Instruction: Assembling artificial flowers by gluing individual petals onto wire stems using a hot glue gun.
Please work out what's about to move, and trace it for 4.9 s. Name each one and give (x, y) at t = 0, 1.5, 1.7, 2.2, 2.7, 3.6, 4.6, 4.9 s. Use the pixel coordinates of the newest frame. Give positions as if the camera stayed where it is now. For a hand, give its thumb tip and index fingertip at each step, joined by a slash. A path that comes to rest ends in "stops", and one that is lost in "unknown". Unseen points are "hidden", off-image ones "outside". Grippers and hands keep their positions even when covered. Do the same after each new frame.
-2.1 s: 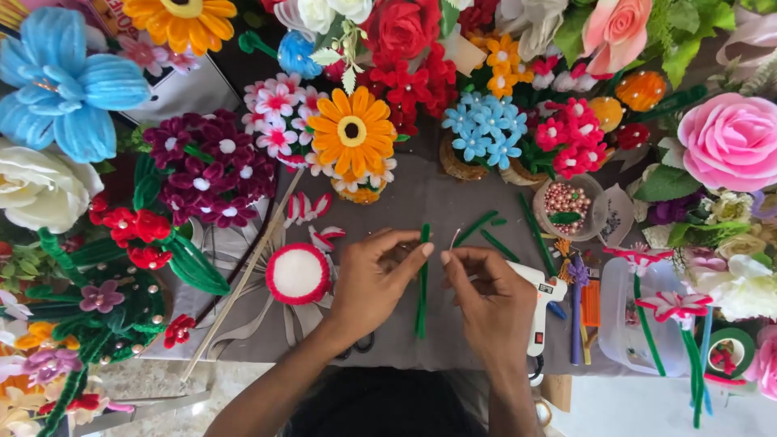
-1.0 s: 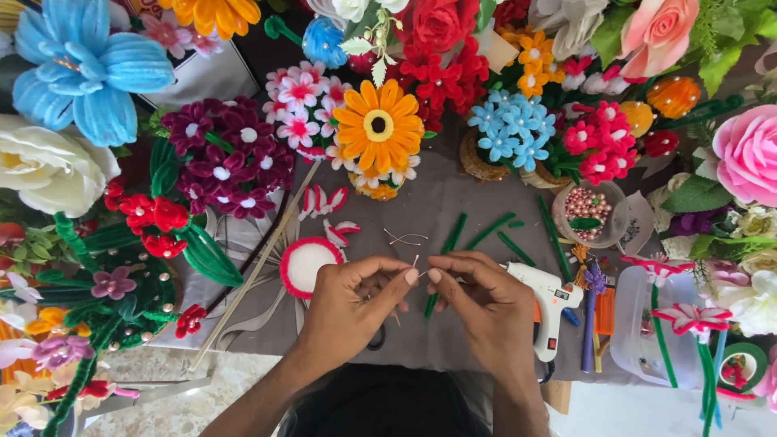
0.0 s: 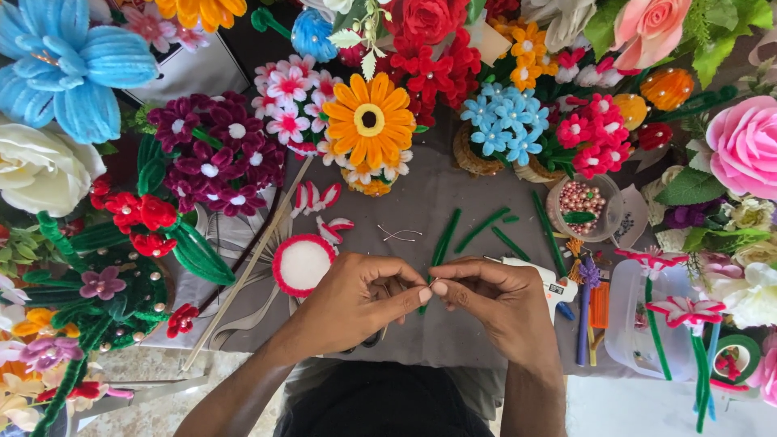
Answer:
thin pink flower stamen: (430, 283) (442, 278) (444, 277) (447, 266) (449, 261) (444, 253) (446, 256) (432, 257)
thin pink flower stamen: (395, 237) (395, 237) (406, 244) (439, 263) (446, 253) (445, 238) hidden hidden
left hand: (431, 295)/(432, 303) (371, 260)/(399, 231) (384, 256)/(398, 248) (435, 257)/(438, 253) (442, 256)/(444, 257) (440, 244)/(446, 242) (449, 265)/(454, 264) (432, 257)/(438, 251)
right hand: (435, 287)/(430, 273) (453, 281)/(447, 279) (457, 282)/(450, 277) (457, 275)/(453, 261) (457, 267)/(456, 256) (452, 268)/(448, 258) (459, 258)/(452, 250) (445, 259)/(444, 236)

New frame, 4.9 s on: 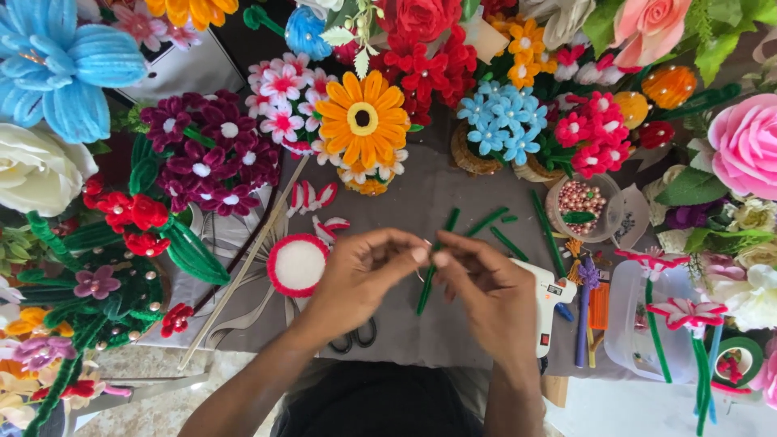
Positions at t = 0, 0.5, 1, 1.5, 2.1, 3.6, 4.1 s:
thin pink flower stamen: (425, 257) (367, 253) (375, 251) (450, 240) (452, 244) (461, 259) (458, 260)
left hand: (425, 258)/(431, 252) (367, 248)/(371, 240) (374, 247)/(381, 243) (445, 248)/(455, 244) (445, 252)/(452, 247) (462, 258)/(466, 258) (460, 260)/(466, 259)
right hand: (438, 259)/(438, 237) (390, 259)/(392, 255) (406, 255)/(405, 253) (453, 261)/(455, 250) (448, 262)/(448, 255) (473, 256)/(468, 250) (469, 258)/(466, 251)

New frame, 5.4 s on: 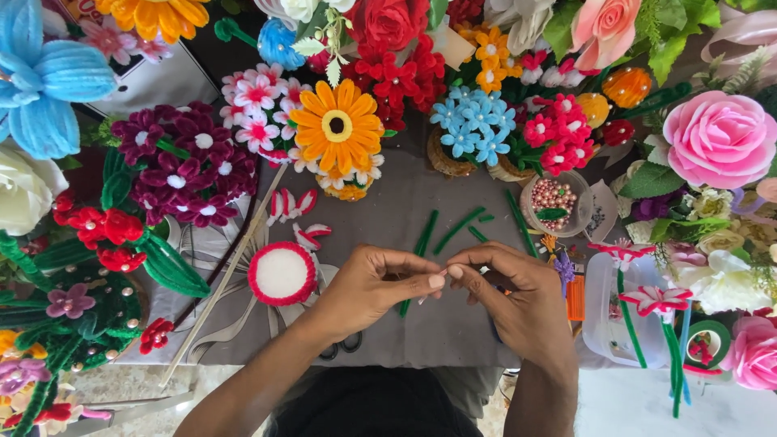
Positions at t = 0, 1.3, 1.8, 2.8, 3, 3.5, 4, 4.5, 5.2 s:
long folded green pipe cleaner: (420, 250) (420, 250) (420, 250) (423, 239) (430, 253) (470, 262) (448, 238) (443, 239) (440, 239)
thin pink flower stamen: (442, 273) (451, 280) (466, 256) (475, 246) (484, 238) (454, 235) (464, 221) (466, 229) (458, 252)
left hand: (440, 283)/(448, 274) (449, 279)/(454, 278) (457, 257)/(456, 261) (420, 245)/(413, 249) (436, 246)/(435, 244) (470, 245)/(470, 247) (447, 230)/(447, 234) (443, 230)/(445, 234) (443, 228)/(440, 236)
right hand: (454, 272)/(446, 266) (458, 291)/(451, 273) (482, 268)/(481, 258) (494, 259)/(493, 253) (504, 252)/(500, 247) (475, 248)/(470, 241) (481, 233)/(477, 228) (482, 242)/(484, 240) (467, 262)/(473, 262)

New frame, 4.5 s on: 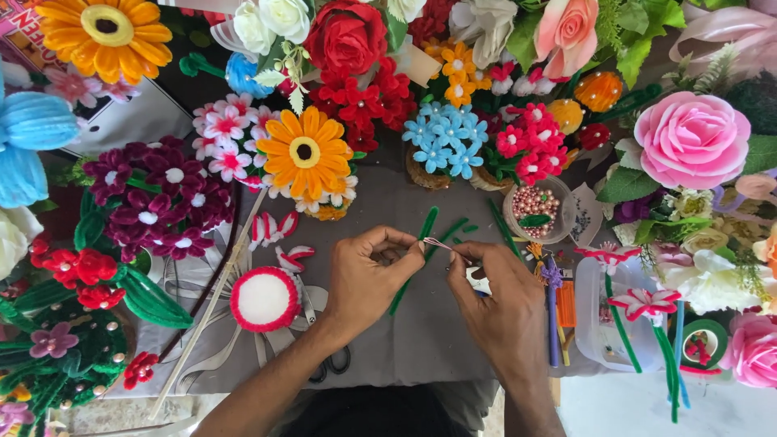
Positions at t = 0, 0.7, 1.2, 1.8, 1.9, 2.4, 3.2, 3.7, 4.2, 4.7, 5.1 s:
long folded green pipe cleaner: (414, 259) (410, 260) (409, 264) (413, 268) (415, 267) (427, 254) (430, 268) (416, 284) (415, 296) (413, 308) (434, 309)
thin pink flower stamen: (439, 245) (434, 268) (435, 261) (428, 269) (431, 265) (435, 252) (425, 243) (420, 250) stops
left hand: (418, 248)/(421, 251) (418, 246)/(416, 254) (412, 242)/(408, 251) (418, 247)/(412, 250) (419, 249)/(413, 252) (428, 254)/(427, 243) (433, 258)/(445, 256) (426, 279)/(434, 251) (424, 293)/(435, 258) (423, 302)/(438, 266) (432, 272)/(436, 256)
right hand: (456, 258)/(459, 256) (443, 278)/(449, 278) (449, 273)/(453, 270) (432, 275)/(438, 276) (433, 270)/(439, 270) (436, 256)/(439, 258) (441, 258)/(442, 258) (443, 262)/(443, 260) (450, 257)/(449, 253) (451, 261)/(449, 255) (449, 264)/(446, 258)

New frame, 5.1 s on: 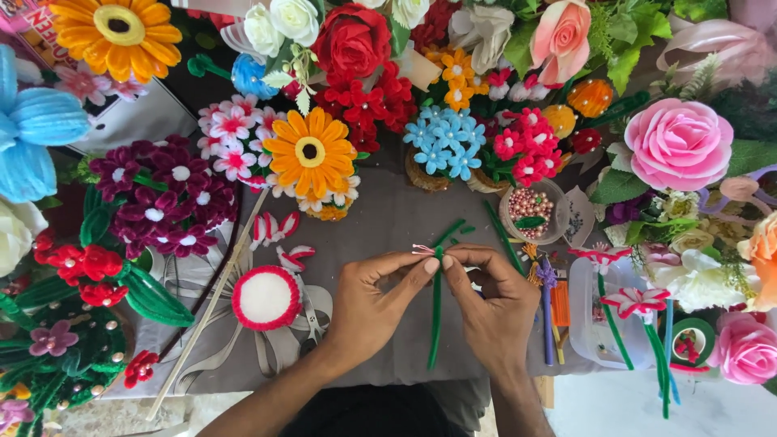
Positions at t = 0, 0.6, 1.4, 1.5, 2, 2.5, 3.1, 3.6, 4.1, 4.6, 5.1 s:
long folded green pipe cleaner: (437, 303) (433, 256) (422, 260) (421, 260) (378, 273) (368, 294) (376, 305) (372, 308) (362, 313) (358, 317) (381, 276)
thin pink flower stamen: (424, 250) (416, 247) (415, 244) (415, 245) (422, 248) (422, 254) (423, 247) (421, 246) (422, 258) (424, 273) (428, 265)
left hand: (434, 269)/(437, 254) (426, 259)/(434, 256) (415, 261)/(419, 257) (415, 262)/(421, 259) (414, 261)/(421, 258) (414, 267)/(420, 264) (418, 254)/(426, 252) (416, 259)/(423, 255) (417, 273)/(425, 272) (421, 287)/(427, 287) (424, 279)/(431, 273)
right hand: (450, 261)/(446, 256) (437, 264)/(434, 258) (428, 266)/(429, 263) (427, 268)/(428, 264) (425, 270)/(424, 260) (425, 276)/(422, 262) (427, 270)/(435, 244) (428, 269)/(428, 255) (430, 278)/(427, 268) (430, 286)/(427, 279) (433, 279)/(428, 269)

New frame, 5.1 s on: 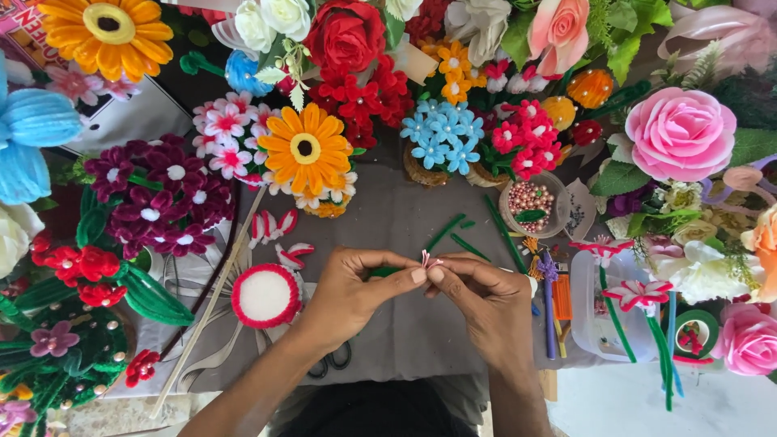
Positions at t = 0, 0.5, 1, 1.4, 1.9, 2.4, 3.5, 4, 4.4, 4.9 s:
long folded green pipe cleaner: (379, 273) (379, 279) (378, 282) (343, 339) (342, 335) (341, 332) (320, 311) (394, 288) (341, 343) (342, 330)
thin pink flower stamen: (426, 261) (426, 259) (427, 266) (429, 284) (428, 306) (425, 285) (439, 271) stops
left hand: (422, 275)/(430, 269) (425, 271)/(431, 271) (426, 278)/(432, 281) (424, 295)/(425, 299) (421, 312)/(425, 316) (417, 282)/(421, 288) (425, 279)/(430, 274) (425, 278)/(437, 279) (420, 270)/(433, 287) (422, 272)/(427, 284)
right hand: (431, 275)/(426, 265) (433, 270)/(427, 262) (429, 279)/(425, 271) (425, 306)/(425, 242) (428, 323)/(412, 304) (438, 295)/(421, 279) (442, 277)/(435, 272) (440, 279)/(433, 276) (443, 276)/(436, 274) (442, 273)/(435, 268)

